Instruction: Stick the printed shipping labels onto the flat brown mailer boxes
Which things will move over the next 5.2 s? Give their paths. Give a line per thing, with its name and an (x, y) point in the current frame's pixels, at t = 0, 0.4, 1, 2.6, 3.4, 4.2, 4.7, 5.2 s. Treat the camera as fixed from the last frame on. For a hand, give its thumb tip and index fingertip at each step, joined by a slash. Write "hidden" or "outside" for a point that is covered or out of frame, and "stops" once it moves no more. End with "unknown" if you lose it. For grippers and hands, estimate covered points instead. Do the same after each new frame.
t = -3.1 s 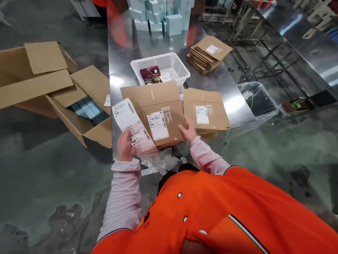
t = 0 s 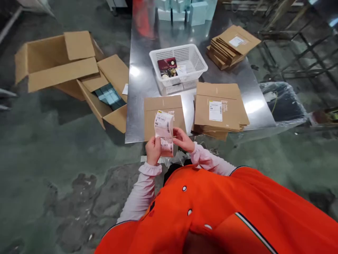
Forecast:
strip of shipping labels: (164, 132) (164, 141) (166, 142) hidden (150, 142) (156, 160) (149, 145) (139, 124)
flat brown mailer box: (165, 113) (165, 113) (165, 113) (153, 116) (216, 109) (216, 109) (216, 109) hidden
flat brown mailer box: hidden hidden hidden hidden (151, 119) (151, 119) (152, 119) (213, 106)
left hand: (159, 138)/(160, 145) (158, 138)/(157, 136) (167, 138)/(166, 138) unknown
right hand: (172, 141)/(166, 129) (163, 143)/(166, 135) (163, 124)/(164, 124) (168, 120)/(176, 113) (150, 143)/(152, 138) (147, 121)/(150, 108) (166, 127)/(175, 122) (219, 108)/(234, 99)

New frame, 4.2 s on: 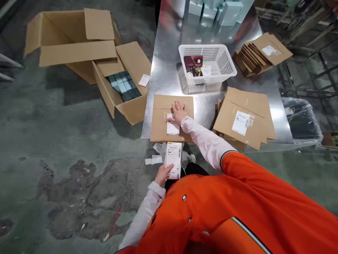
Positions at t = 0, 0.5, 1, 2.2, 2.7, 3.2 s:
strip of shipping labels: (173, 160) (173, 145) (173, 122) (171, 160) (168, 143) (164, 116)
flat brown mailer box: (172, 118) (173, 116) (246, 114) (246, 115) (246, 115) hidden
flat brown mailer box: hidden hidden (174, 117) (174, 117) (173, 117) (244, 110)
right hand: (168, 118)/(172, 105) (187, 127)/(196, 123) (255, 118)/(271, 111) (167, 121)/(169, 109) (186, 130)/(193, 126) (257, 122)/(268, 118)

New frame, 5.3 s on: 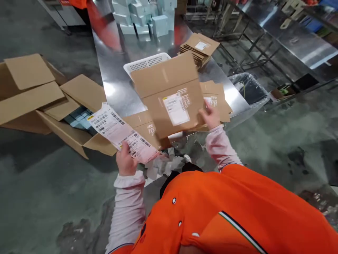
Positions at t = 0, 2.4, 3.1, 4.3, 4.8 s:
strip of shipping labels: (121, 133) (122, 143) (149, 163) (136, 145) (134, 146)
flat brown mailer box: (170, 97) (217, 100) hidden hidden hidden
flat brown mailer box: (144, 128) (172, 101) (204, 106) stops
left hand: (124, 141)/(126, 137) (123, 151)/(119, 143) (147, 158)/(147, 157) (130, 143)/(131, 143) unknown
right hand: (200, 109)/(203, 99) (198, 112)/(201, 101) (146, 154)/(148, 152) (158, 133)/(163, 123) (157, 131)/(166, 125)

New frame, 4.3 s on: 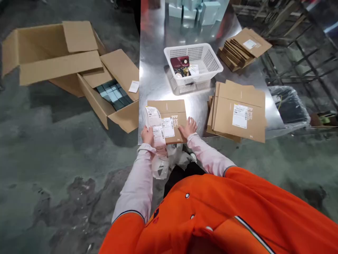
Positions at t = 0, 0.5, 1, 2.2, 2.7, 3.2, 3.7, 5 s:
strip of shipping labels: (156, 131) (158, 131) (161, 133) (169, 152) (152, 133) (150, 119) (172, 148) hidden
flat brown mailer box: (168, 121) (168, 121) (239, 109) (240, 113) (240, 113) (240, 113) hidden hidden
flat brown mailer box: hidden hidden (170, 122) (170, 122) (168, 124) (214, 97) (238, 113) (238, 113)
right hand: (180, 126)/(187, 117) (179, 123)/(188, 120) (248, 111)/(260, 101) (166, 120)/(169, 114) (179, 139)/(178, 135) (241, 114)/(244, 106) (171, 146)/(171, 140) (166, 129)/(164, 116)

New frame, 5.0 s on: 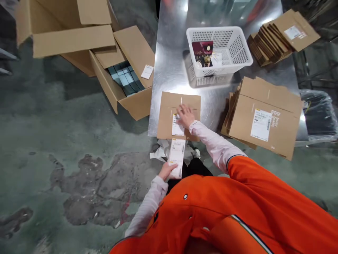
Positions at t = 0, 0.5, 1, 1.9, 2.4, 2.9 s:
strip of shipping labels: hidden (167, 118) (168, 113) (181, 142) hidden hidden
flat brown mailer box: (179, 116) (181, 115) (252, 96) (273, 116) stops
right hand: (177, 123)/(177, 109) (196, 129)/(198, 124) (288, 129)/(292, 117) (180, 128)/(182, 127) (171, 133)/(170, 121) (193, 127)/(196, 120)

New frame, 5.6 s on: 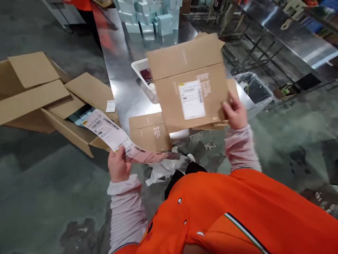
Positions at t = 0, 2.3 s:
flat brown mailer box: (190, 85) (229, 100)
flat brown mailer box: (149, 133) (177, 89)
right hand: (220, 106)/(224, 92) (211, 109)/(213, 95)

